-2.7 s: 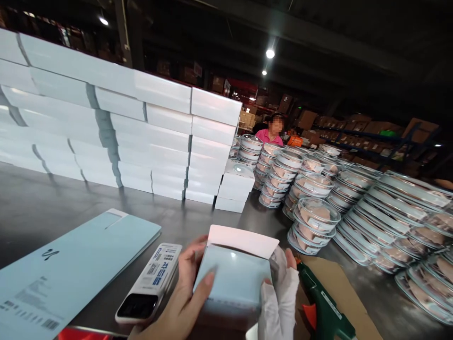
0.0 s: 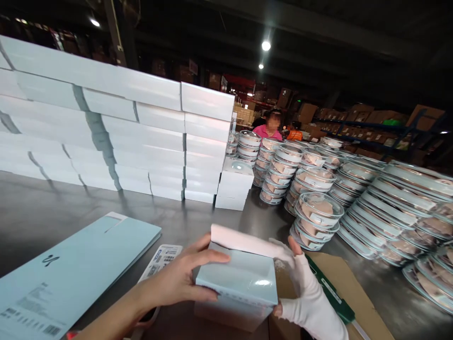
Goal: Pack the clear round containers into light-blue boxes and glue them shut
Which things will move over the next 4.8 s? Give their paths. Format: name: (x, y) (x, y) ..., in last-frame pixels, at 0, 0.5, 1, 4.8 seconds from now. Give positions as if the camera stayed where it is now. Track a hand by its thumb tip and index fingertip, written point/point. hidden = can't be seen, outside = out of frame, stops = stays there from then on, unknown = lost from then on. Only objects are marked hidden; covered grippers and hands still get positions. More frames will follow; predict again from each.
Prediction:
light-blue box: (237, 283) (233, 281) (265, 243) (242, 164)
left hand: (217, 301)/(228, 264) (218, 295)/(233, 283) (208, 256)/(210, 218) outside/(228, 313)
right hand: (275, 304)/(287, 236) (257, 305)/(246, 285) (279, 267)/(276, 246) unknown

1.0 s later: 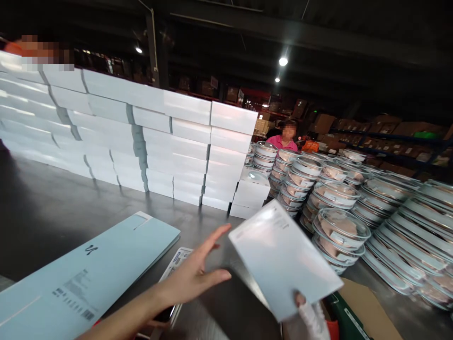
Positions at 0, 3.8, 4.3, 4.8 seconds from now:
green hot glue gun: (343, 316) hidden hidden outside
light-blue box: (285, 260) (262, 177) stops
left hand: (227, 266)/(230, 228) outside/(246, 331) outside/(229, 326) outside/(218, 338)

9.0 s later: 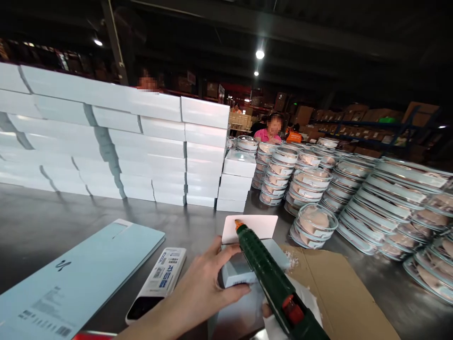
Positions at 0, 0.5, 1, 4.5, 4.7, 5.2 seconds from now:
green hot glue gun: (275, 281) (317, 292) (324, 295) stops
light-blue box: (242, 274) (243, 279) (243, 279) (243, 151) stops
light-blue box: hidden hidden hidden (262, 263) (263, 271) (244, 287)
left hand: (239, 284)/(246, 252) (230, 279)/(235, 250) (221, 293)/(233, 258) (227, 284)/(231, 222) (221, 280)/(237, 226) (216, 287)/(220, 248)
right hand: (269, 298)/(263, 297) (320, 301)/(299, 302) (310, 281)/(313, 259) (289, 262)/(314, 225) (293, 276)/(301, 233) (332, 280)/(339, 243)

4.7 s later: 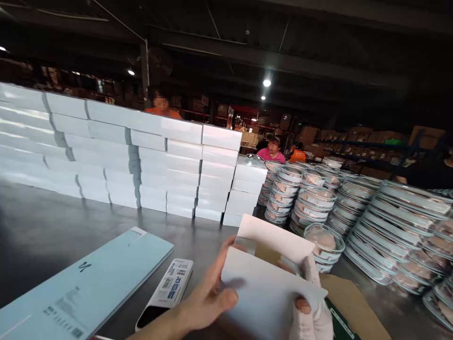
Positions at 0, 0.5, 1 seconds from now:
light-blue box: (269, 283) (252, 297) outside
left hand: (233, 286)/(245, 241) (228, 293)/(230, 259) (231, 336)/(235, 320)
right hand: (296, 290)/(304, 250) (334, 298)/(340, 262) outside

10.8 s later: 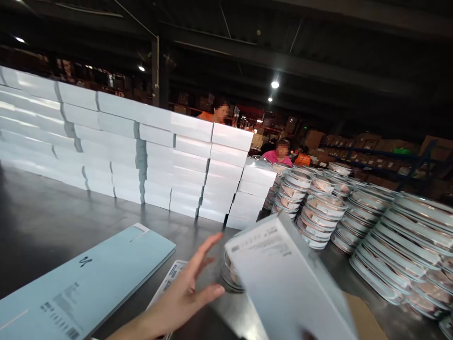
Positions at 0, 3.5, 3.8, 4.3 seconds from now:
left hand: (217, 274)/(220, 239) outside/(236, 319) outside/(233, 334) unknown

